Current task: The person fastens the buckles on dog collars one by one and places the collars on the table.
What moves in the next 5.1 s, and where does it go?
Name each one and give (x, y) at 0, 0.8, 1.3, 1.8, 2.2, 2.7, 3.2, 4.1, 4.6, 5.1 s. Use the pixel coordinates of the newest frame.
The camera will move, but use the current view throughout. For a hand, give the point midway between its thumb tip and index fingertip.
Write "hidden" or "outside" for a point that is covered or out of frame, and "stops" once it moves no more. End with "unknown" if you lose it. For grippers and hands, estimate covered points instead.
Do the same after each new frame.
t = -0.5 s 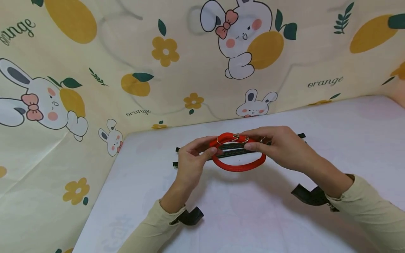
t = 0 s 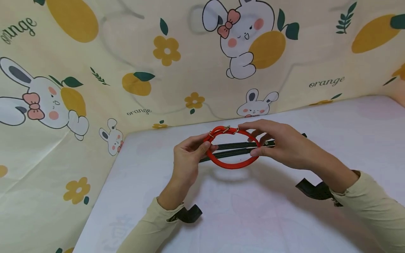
red dog collar: (233, 167) (231, 166) (231, 163) (231, 168) (230, 177) (229, 190) (228, 192) stops
left hand: (213, 137) (212, 135) (216, 144) (216, 148) (217, 158) (216, 172) (215, 174) (203, 162) (183, 160) (183, 167)
right hand: (248, 141) (249, 143) (248, 142) (247, 148) (246, 158) (244, 172) (244, 176) (269, 149) (309, 143) (307, 148)

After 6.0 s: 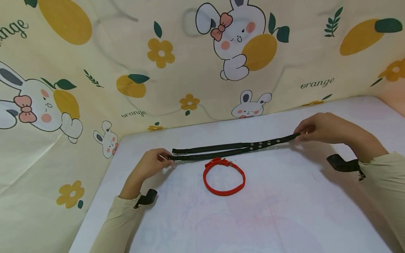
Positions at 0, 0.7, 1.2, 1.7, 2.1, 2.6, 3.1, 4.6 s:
black dog collar: (232, 153) (228, 153) (226, 153) (225, 151) (226, 149) (232, 157) (237, 162) (241, 167)
left hand: (177, 160) (176, 153) (180, 148) (178, 141) (182, 134) (195, 126) (207, 131) (227, 144)
right hand: (298, 139) (285, 126) (275, 131) (276, 123) (272, 120) (266, 121) (257, 125) (238, 147)

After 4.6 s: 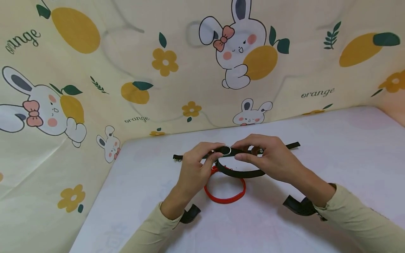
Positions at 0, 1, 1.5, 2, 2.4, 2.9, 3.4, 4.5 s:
left hand: (227, 151) (230, 152) (215, 142) (223, 148) (228, 152) (231, 157) (232, 158) (228, 149)

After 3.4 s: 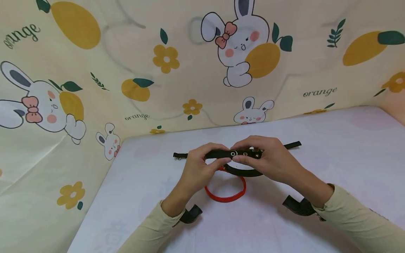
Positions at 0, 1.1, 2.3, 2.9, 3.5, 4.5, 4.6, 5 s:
black dog collar: (244, 173) (243, 174) (234, 171) (236, 173) (235, 172) (232, 177) stops
left hand: (233, 156) (229, 148) (226, 146) (228, 147) (228, 147) (215, 139) (218, 140) (224, 144)
right hand: (237, 155) (241, 145) (238, 144) (238, 145) (237, 148) (238, 149) (238, 150) (235, 153)

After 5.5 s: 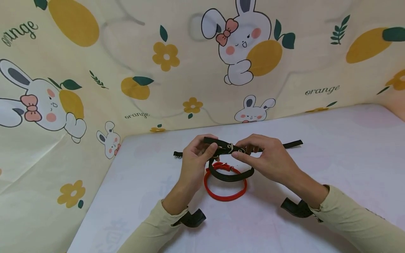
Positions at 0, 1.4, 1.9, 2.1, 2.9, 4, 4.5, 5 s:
black dog collar: (231, 179) (234, 176) (234, 177) (234, 177) (231, 173) (228, 167) (225, 163) (226, 162)
left hand: (221, 141) (227, 145) (228, 144) (228, 144) (215, 134) (223, 144) (221, 142) (220, 142)
right hand: (237, 153) (241, 145) (242, 143) (241, 143) (240, 144) (239, 145) (240, 148) (244, 142)

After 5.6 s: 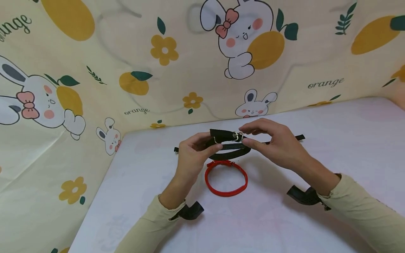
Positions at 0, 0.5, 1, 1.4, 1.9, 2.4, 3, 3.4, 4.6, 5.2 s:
black dog collar: (229, 155) (233, 164) (230, 162) (231, 164) (233, 163) (231, 163) (230, 161) (230, 162) (229, 148) (229, 139)
left hand: (223, 140) (235, 149) (232, 147) (232, 147) (234, 149) (234, 148) (234, 148) (231, 144) (211, 132) (215, 135)
right hand: (245, 136) (240, 144) (242, 146) (242, 147) (242, 147) (242, 148) (240, 148) (238, 149) (249, 135) (253, 135)

